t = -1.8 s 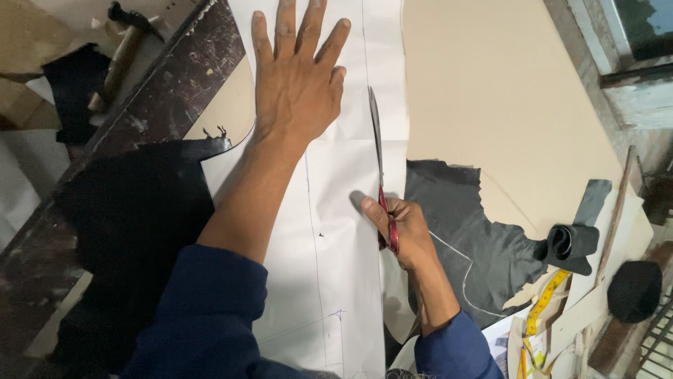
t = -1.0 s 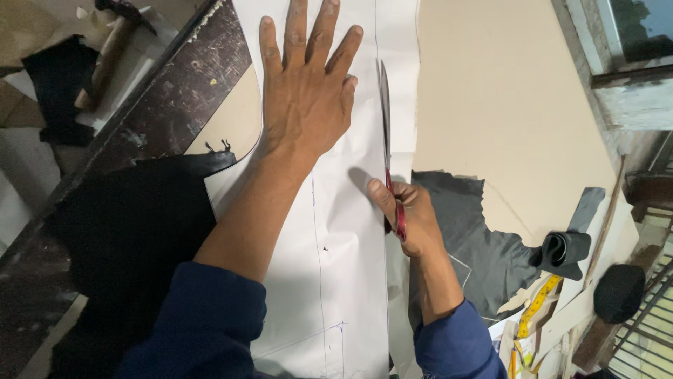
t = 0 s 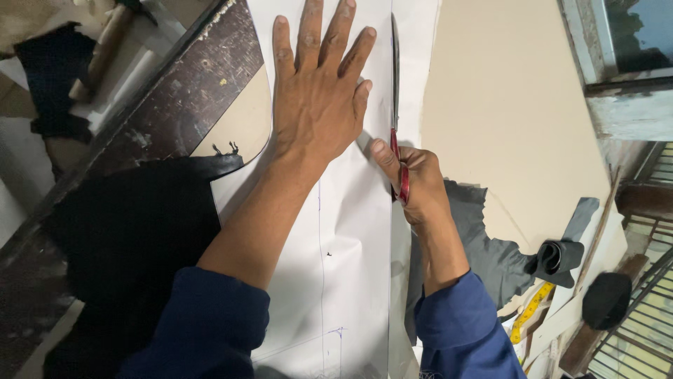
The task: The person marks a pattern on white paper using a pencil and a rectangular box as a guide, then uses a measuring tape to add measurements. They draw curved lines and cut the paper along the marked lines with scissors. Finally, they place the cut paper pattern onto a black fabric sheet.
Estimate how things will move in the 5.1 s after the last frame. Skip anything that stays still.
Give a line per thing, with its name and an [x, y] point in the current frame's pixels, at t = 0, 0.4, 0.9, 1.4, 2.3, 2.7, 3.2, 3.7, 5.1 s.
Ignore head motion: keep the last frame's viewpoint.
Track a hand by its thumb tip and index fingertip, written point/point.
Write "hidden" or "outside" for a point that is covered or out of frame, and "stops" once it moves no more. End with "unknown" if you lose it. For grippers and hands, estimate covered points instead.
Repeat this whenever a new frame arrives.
red-handled scissors: [394, 133] [396, 108] [402, 110] [582, 115] [579, 247] [567, 295] stops
large white paper pattern: [334, 200] [334, 201] [335, 192] [467, 150] [619, 184] stops
small rolled black leather piece: [558, 259] [558, 259] [558, 259] [558, 259] [558, 259] [558, 259] [627, 284] [649, 250] [649, 250]
left hand: [369, 84]/[369, 29] [370, 83]/[369, 26] [377, 77]/[376, 13] [417, 242]/[418, 205] [515, 215]/[543, 187] [546, 177]/[551, 150] [515, 188]/[517, 164] [471, 239]/[474, 224] [373, 237]/[364, 204]
right hand: [375, 140]/[379, 171] [378, 114]/[384, 151] [365, 144]/[386, 159] [536, 113]/[539, 123] [542, 244]/[532, 255] [570, 301]/[584, 287] [591, 262]/[598, 260] [511, 278]/[526, 266] unknown

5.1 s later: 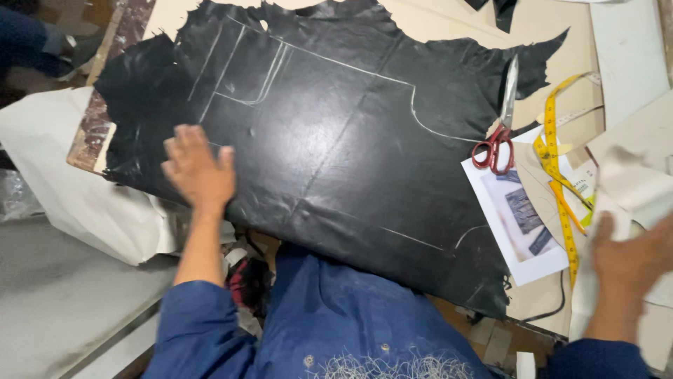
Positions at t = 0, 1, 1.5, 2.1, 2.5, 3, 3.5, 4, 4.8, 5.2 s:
red-handled scissors: [504, 122] [504, 122] [504, 122] [504, 122] [504, 122] [561, 112] [567, 93] stops
large black leather sheet with chalk lines: [310, 158] [329, 153] [310, 191] [321, 170] [356, 156] [322, 156] [284, 162] [306, 156] [310, 177] [315, 141]
printed garment photo: [520, 216] [520, 216] [520, 216] [520, 216] [580, 222] [560, 212] [547, 184] stops
left hand: [232, 151]/[198, 128] [198, 212]/[194, 206] [128, 198]/[136, 193] [223, 200]/[187, 188] [364, 172]/[336, 136] [416, 192]/[405, 147] [274, 130]/[271, 89] [204, 52]/[180, 6] [195, 52]/[175, 50] [309, 137]/[287, 90]

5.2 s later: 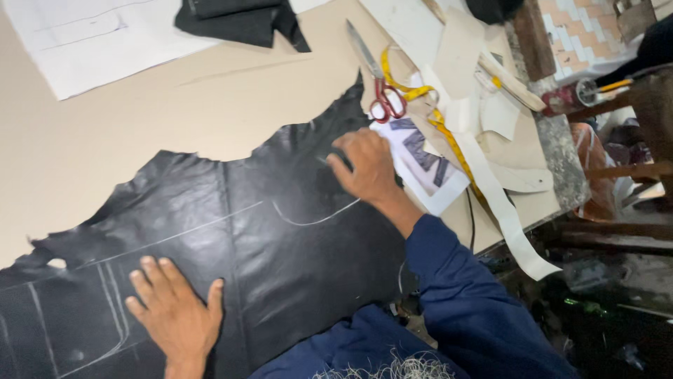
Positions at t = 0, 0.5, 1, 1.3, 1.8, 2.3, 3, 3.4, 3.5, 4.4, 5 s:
long white paper strip: [482, 174] [482, 174] [482, 174] [482, 174] [482, 174] [482, 174] [482, 174] [482, 174] [482, 174] [465, 106] [575, 145]
rectangular cardboard piece: [461, 65] [464, 66] [549, 49] [656, 74] [598, 113] [447, 132] [447, 132] [433, 113] [429, 108] [519, 90] [537, 84]
curved wooden ruler: [505, 76] [505, 76] [505, 76] [505, 76] [505, 76] [505, 76] [492, 57] [448, 63] [440, 59] [482, 71] [492, 37]
yellow measuring tape: [431, 111] [431, 111] [431, 111] [431, 111] [431, 111] [431, 111] [431, 111] [431, 111] [431, 111] [431, 111] [484, 102]
pale curved pattern template: [415, 32] [415, 32] [415, 32] [415, 32] [415, 32] [415, 32] [415, 32] [415, 32] [415, 32] [415, 32] [470, 30]
left hand: [218, 280]/[160, 260] [363, 230]/[330, 191] [365, 227]/[337, 189] [364, 227]/[336, 187] [371, 221]/[346, 181] [372, 222]/[346, 184] [371, 219]/[344, 183] stops
right hand: [338, 162]/[344, 149] [449, 90]/[485, 83] [587, 18]/[581, 19] [671, 56]/[656, 35] [612, 93]/[601, 88] [508, 119]/[507, 115] [532, 117]/[537, 97] [450, 172]/[476, 123] [442, 176]/[470, 120] [473, 145]/[488, 105] [532, 93]/[535, 73]

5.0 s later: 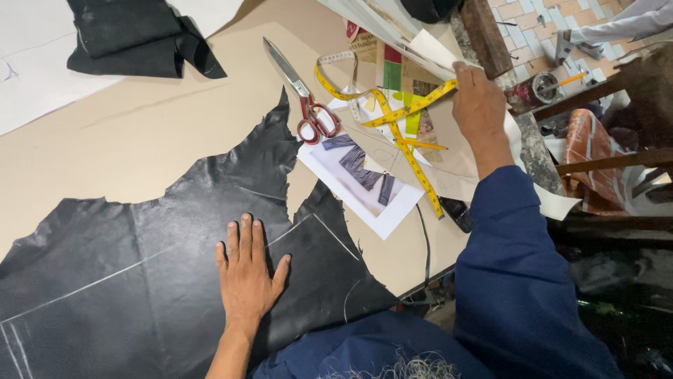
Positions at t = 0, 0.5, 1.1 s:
long white paper strip: [512, 142] [495, 172] [502, 146]
rectangular cardboard piece: [450, 88] [462, 83] [462, 83]
curved wooden ruler: [405, 32] [431, 61] [431, 61]
pale curved pattern template: [384, 23] [382, 64] [382, 64]
small white and yellow-green card box: [405, 111] [405, 111] [403, 152]
left hand: [286, 257]/[255, 223] [296, 238]/[285, 213] [385, 164]/[358, 156]
right hand: [459, 90]/[457, 69] [419, 150]/[423, 121] [417, 158]/[417, 141]

